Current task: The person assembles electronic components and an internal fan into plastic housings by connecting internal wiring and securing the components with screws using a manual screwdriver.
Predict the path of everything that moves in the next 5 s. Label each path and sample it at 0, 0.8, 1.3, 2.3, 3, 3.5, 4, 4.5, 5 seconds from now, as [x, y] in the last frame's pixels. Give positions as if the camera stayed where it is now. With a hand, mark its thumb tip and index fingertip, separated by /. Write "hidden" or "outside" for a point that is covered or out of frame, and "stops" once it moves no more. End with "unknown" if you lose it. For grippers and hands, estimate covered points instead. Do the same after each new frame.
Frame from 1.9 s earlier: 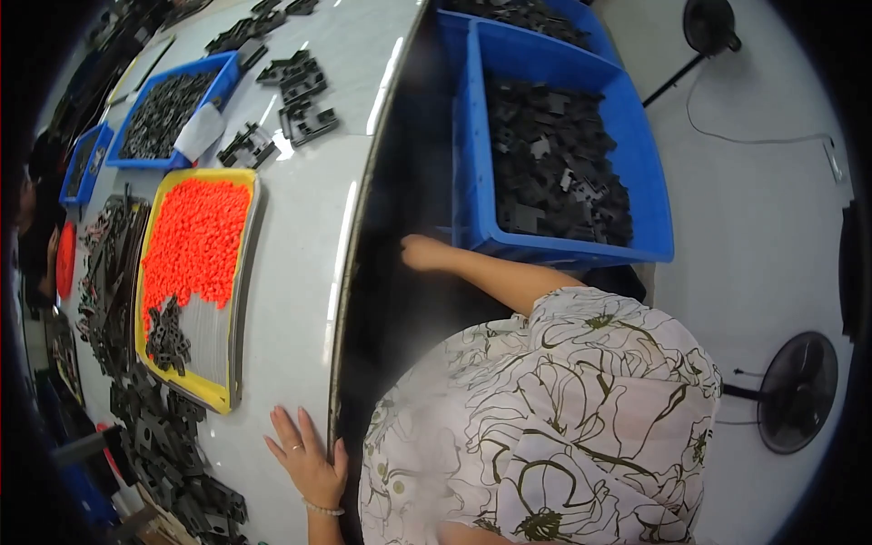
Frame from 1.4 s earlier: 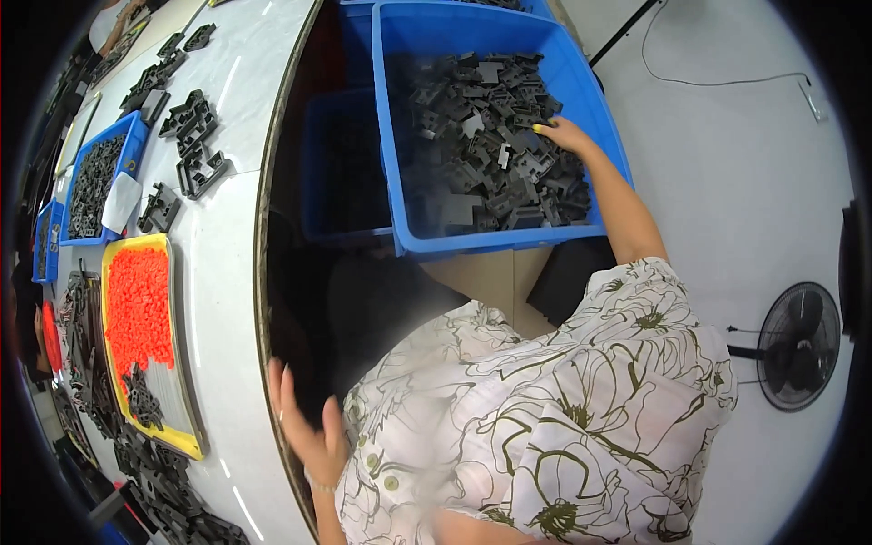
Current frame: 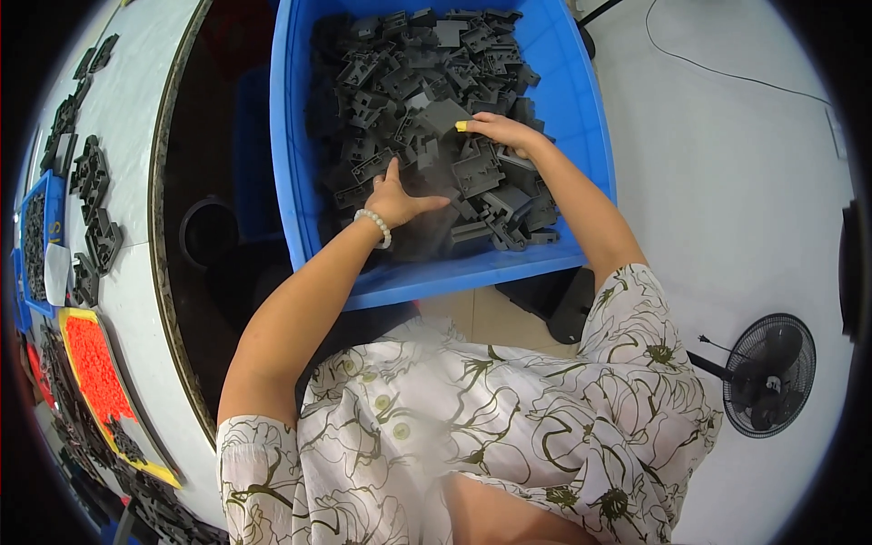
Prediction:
bunch of gray plastic covers: hidden [432, 187] [435, 200] [230, 54] [81, 162] [82, 204] stops
bunch of gray plastic covers: hidden hidden hidden hidden hidden hidden hidden [418, 94] [385, 156]
left hand: [446, 207]/[389, 161] [449, 241]/[401, 182] [439, 250]/[397, 182] [243, 115]/[186, 45] [99, 173]/[64, 192] [207, 162]/[153, 110] [408, 225]/[369, 182] [387, 191]/[340, 164] [376, 205]/[363, 178]
right hand: [461, 126]/[466, 129] [457, 207]/[434, 158] [461, 214]/[424, 170] [271, 51]/outside [92, 147]/[63, 114] [284, 27]/outside [451, 138]/[459, 86] [434, 112]/[423, 88] [398, 181]/[374, 122]

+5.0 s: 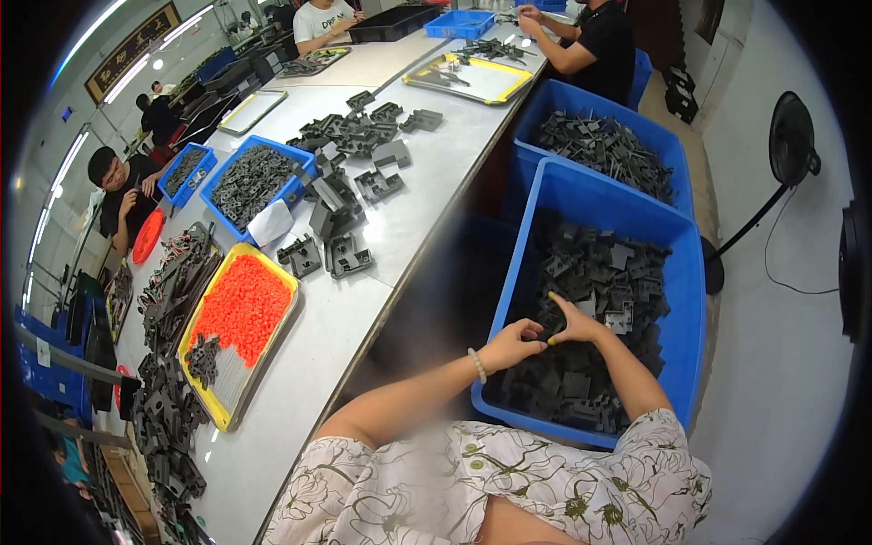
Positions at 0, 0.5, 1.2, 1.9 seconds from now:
bunch of gray plastic covers: [549, 320] [549, 330] [576, 228] [377, 138]
left hand: [546, 348]/[540, 328] [479, 350]/[483, 336] [388, 414]/[381, 399] [392, 446]/[387, 438]
right hand: [551, 342]/[551, 293] [543, 343]/[541, 316] [587, 217]/[577, 202] [355, 130]/[383, 108]

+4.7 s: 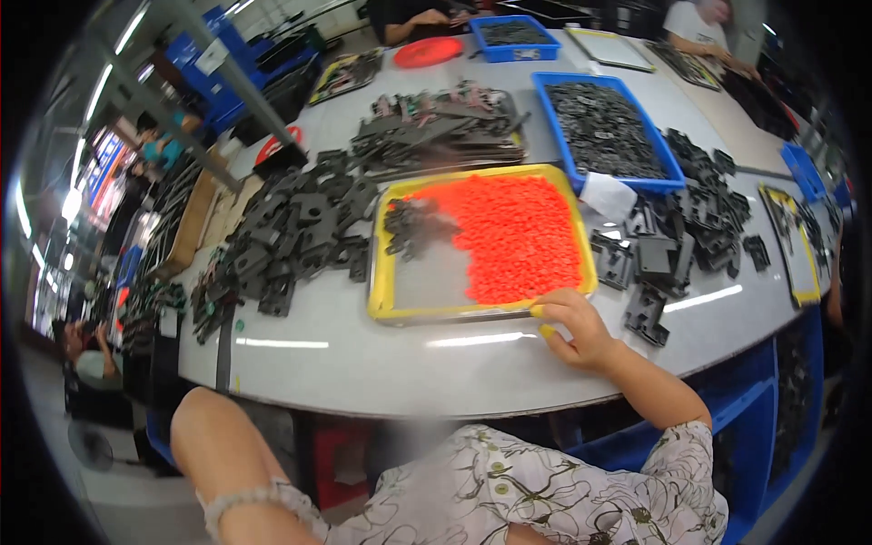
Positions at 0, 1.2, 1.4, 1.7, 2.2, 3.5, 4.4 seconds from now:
gray housing with round hole: hidden [349, 250] [398, 284] [402, 286] [418, 285] [364, 270] [392, 306]
long gray plate with wires and circuit board: hidden hidden hidden hidden [463, 115] [449, 10] [417, 302]
left hand: outside [336, 232]/[342, 224] [386, 267]/[409, 264] [385, 279]/[422, 273] [381, 261]/[420, 250] [324, 254]/[368, 235] [368, 276]/[425, 276]
right hand: [547, 329]/[538, 311] [566, 282]/[564, 263] [533, 257]/[532, 241] [606, 151]/[611, 141] [492, 119]/[485, 105] [482, 33]/[472, 36] [454, 309]/[444, 295]

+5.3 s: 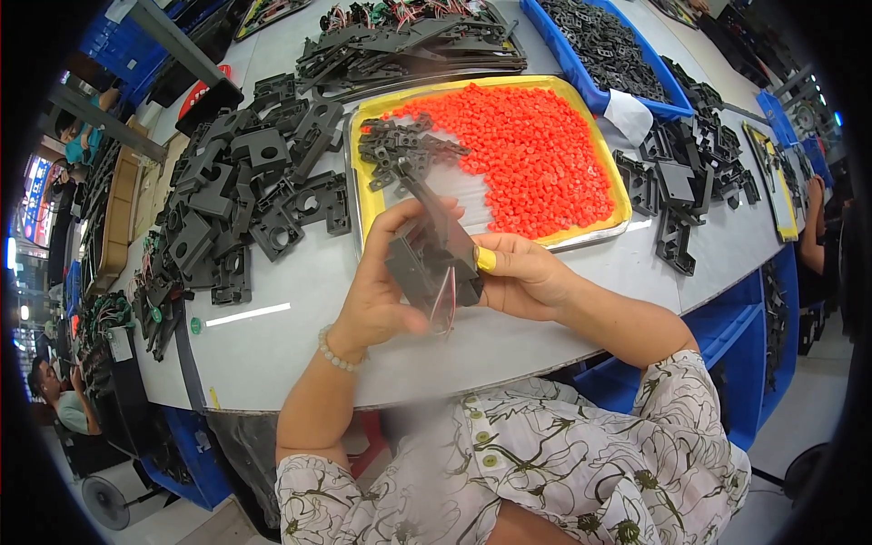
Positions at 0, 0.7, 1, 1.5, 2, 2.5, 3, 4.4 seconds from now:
gray housing with round hole: [422, 270] [396, 247] [388, 237] [430, 254] [437, 258] [441, 266] [405, 290] [342, 306]
long gray plate with wires and circuit board: [439, 229] [448, 253] [455, 320] [453, 247] [454, 262] [445, 270] [426, 243] [352, 321]
left hand: [420, 341]/[420, 191] [359, 213]/[406, 195] [350, 201]/[406, 196] [460, 303]/[452, 216] [468, 311]/[455, 222] [479, 317]/[455, 253] [376, 251]/[386, 232] [351, 369]/[368, 250]
right hand: [472, 242]/[441, 259] [484, 282]/[464, 261] [498, 309]/[483, 290] [505, 266]/[498, 239] [511, 272]/[503, 250] [496, 284]/[482, 261] [423, 179]/[419, 181] [499, 205]/[498, 203]

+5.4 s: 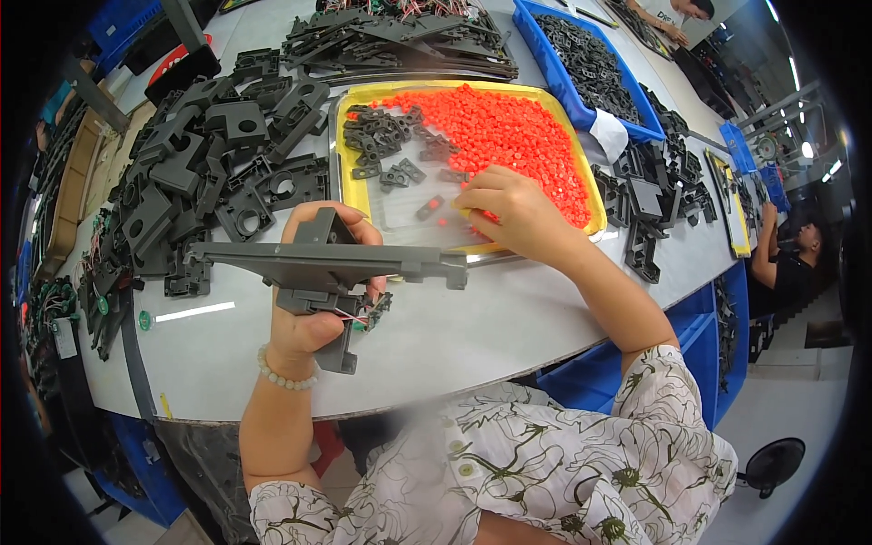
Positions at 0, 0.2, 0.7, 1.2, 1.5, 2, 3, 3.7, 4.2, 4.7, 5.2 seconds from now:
gray housing with round hole: [324, 279] [321, 279] [318, 279] [320, 277] [320, 275] [318, 275] [318, 273] [317, 273] [318, 271] [331, 261] [423, 245]
long gray plate with wires and circuit board: [330, 263] [325, 254] [325, 252] [325, 248] [322, 244] [321, 240] [321, 241] [324, 239] [322, 235] [329, 301] [388, 244]
small gray button holder: [429, 208] [429, 208] [430, 208] [430, 208] hidden hidden [432, 209] [434, 209] [439, 211] [445, 214] [448, 260]
small red button: [432, 206] [432, 206] [433, 205] [434, 204] hidden hidden [437, 206] hidden hidden [442, 216] [450, 257]
left hand: [335, 324]/[349, 210] [333, 318]/[349, 207] [332, 314]/[348, 206] [332, 311]/[346, 206] [329, 306]/[344, 204] [327, 306]/[343, 203] [329, 304]/[345, 205] [330, 306]/[345, 204] [327, 302]/[345, 204] [359, 334]/[346, 182] [432, 301]/[415, 167]
right hand: [470, 217]/[462, 205] [453, 228]/[445, 219] [441, 213]/[435, 205] [455, 199]/[441, 192] [436, 194]/[432, 188] [441, 184]/[436, 178] [465, 196]/[452, 192] [450, 209]/[432, 202] [459, 216]/[433, 210] [474, 232]/[459, 210] [489, 275]/[477, 259]

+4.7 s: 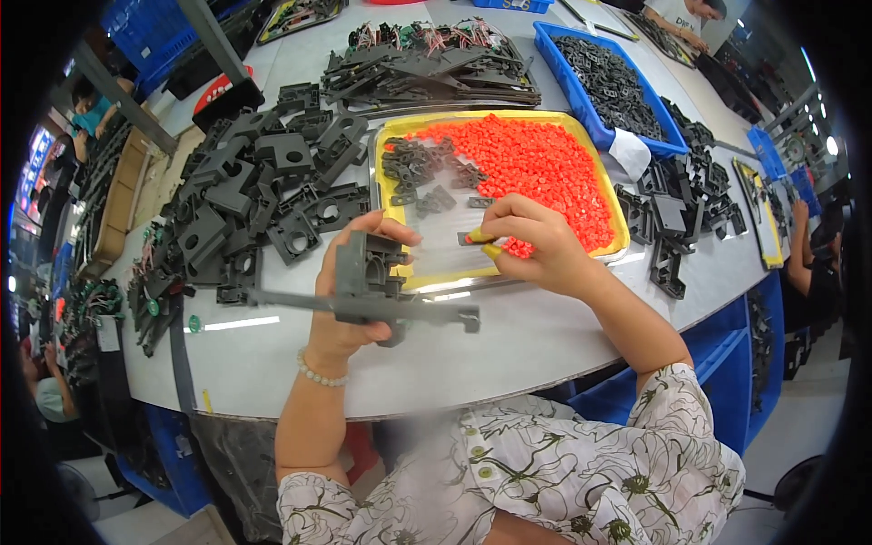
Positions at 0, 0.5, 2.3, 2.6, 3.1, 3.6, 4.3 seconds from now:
gray housing with round hole: [368, 277] [444, 264] [437, 272] [429, 268] [448, 268] [436, 274] [471, 281]
long gray plate with wires and circuit board: [365, 309] [414, 263] [420, 296] [397, 271] [380, 218] [350, 193] [341, 219]
small gray button holder: [471, 237] [472, 277] [451, 281] [447, 279] [481, 283] [473, 298] [504, 313]
small red button: [469, 238] [472, 275] [448, 280] [450, 276] [480, 282] [474, 296] [504, 308]
small red button: hidden hidden [461, 278] [473, 279] [498, 281] [490, 297] [529, 316]
left hand: [388, 336]/[381, 210] [446, 308]/[440, 197] [454, 327]/[421, 223] [436, 310]/[413, 217] [403, 288]/[437, 190] [336, 264]/[447, 184] [313, 316]/[475, 165]
right hand: [497, 252]/[482, 233] [508, 291]/[494, 275] [477, 290]/[470, 264] [469, 287]/[461, 267] [480, 332]/[442, 293] [485, 316]/[473, 341] [479, 320]/[449, 331]

